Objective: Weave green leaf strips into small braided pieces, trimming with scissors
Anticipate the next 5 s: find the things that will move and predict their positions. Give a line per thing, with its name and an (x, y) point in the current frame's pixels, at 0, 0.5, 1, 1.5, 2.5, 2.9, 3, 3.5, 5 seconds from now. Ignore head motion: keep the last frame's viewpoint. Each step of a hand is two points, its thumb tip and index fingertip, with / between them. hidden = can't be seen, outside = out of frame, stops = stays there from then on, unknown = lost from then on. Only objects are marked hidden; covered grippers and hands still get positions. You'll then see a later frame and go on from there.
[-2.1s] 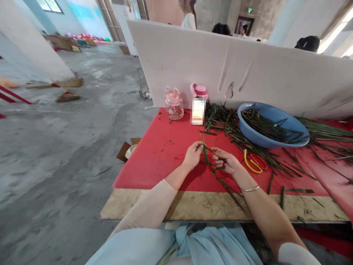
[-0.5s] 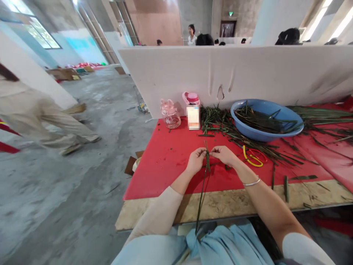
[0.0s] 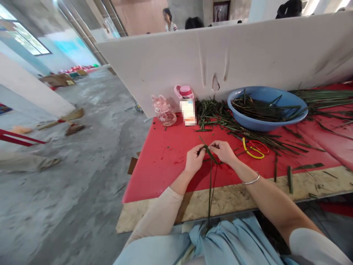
right hand: (208, 147)/(209, 149) (208, 146)/(209, 150) (218, 148)/(216, 152) (217, 140)/(211, 139) (209, 149)/(206, 146) (209, 148)/(210, 148) (209, 147)/(211, 148) (210, 147)/(210, 147) (223, 145)/(220, 144)

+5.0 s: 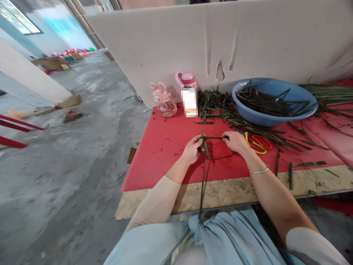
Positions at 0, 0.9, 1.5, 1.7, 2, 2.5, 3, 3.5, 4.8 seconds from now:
left hand: (204, 139)/(204, 137) (206, 140)/(205, 138) (208, 142)/(208, 139) (203, 146)/(205, 139) (192, 145)/(197, 141) (213, 147)/(213, 143) (204, 139)/(204, 139) (206, 140)/(205, 136) (204, 140)/(205, 140)
right hand: (225, 139)/(222, 138) (210, 144)/(206, 141) (210, 142)/(207, 141) (213, 141)/(210, 141) (212, 142)/(209, 143) (212, 145)/(210, 147) (207, 146)/(204, 148) (205, 146)/(203, 144) (207, 144)/(211, 149)

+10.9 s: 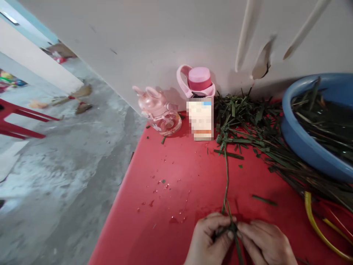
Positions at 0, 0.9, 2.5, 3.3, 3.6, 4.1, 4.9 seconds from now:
green leaf strip braid: (233, 229) (225, 257) (217, 243) outside hidden hidden hidden
left hand: (233, 234)/(237, 228) (228, 261)/(232, 250) (217, 248)/(221, 242) outside unknown
right hand: (246, 231)/(235, 232) (235, 255)/(226, 254) (230, 248)/(223, 247) outside outside unknown

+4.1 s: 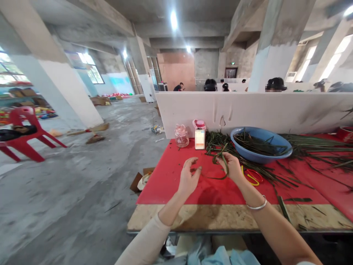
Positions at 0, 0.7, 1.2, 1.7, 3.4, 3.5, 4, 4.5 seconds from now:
green leaf strip braid: (221, 158) (217, 153) (210, 171) stops
left hand: (200, 167)/(198, 159) (191, 172)/(185, 162) (202, 169)/(203, 167) unknown
right hand: (216, 159)/(216, 158) (213, 155)/(211, 152) (206, 173)/(207, 171) (220, 164)/(217, 169) (212, 170)/(209, 171) (211, 171)/(209, 171) (212, 170)/(209, 170) (218, 167)/(218, 170)

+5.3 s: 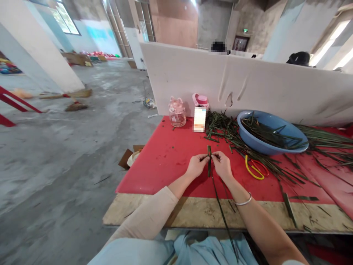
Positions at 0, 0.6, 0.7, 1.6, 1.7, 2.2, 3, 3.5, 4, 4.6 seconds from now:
left hand: (210, 157)/(213, 156) (212, 160)/(216, 159) (212, 160)/(216, 159) (206, 151)/(205, 152) (208, 153)/(206, 154) (213, 165)/(214, 159) (209, 157)/(209, 154) (209, 156)/(207, 155) (213, 160)/(215, 157) (210, 159)/(211, 160)
right hand: (213, 155)/(212, 156) (213, 155)/(214, 157) (212, 155)/(213, 156) (217, 162)/(217, 164) (219, 161)/(219, 162) (219, 158)/(216, 159) (211, 158)/(208, 156) (212, 160)/(210, 161) (214, 158)/(211, 159) (211, 160)/(210, 157)

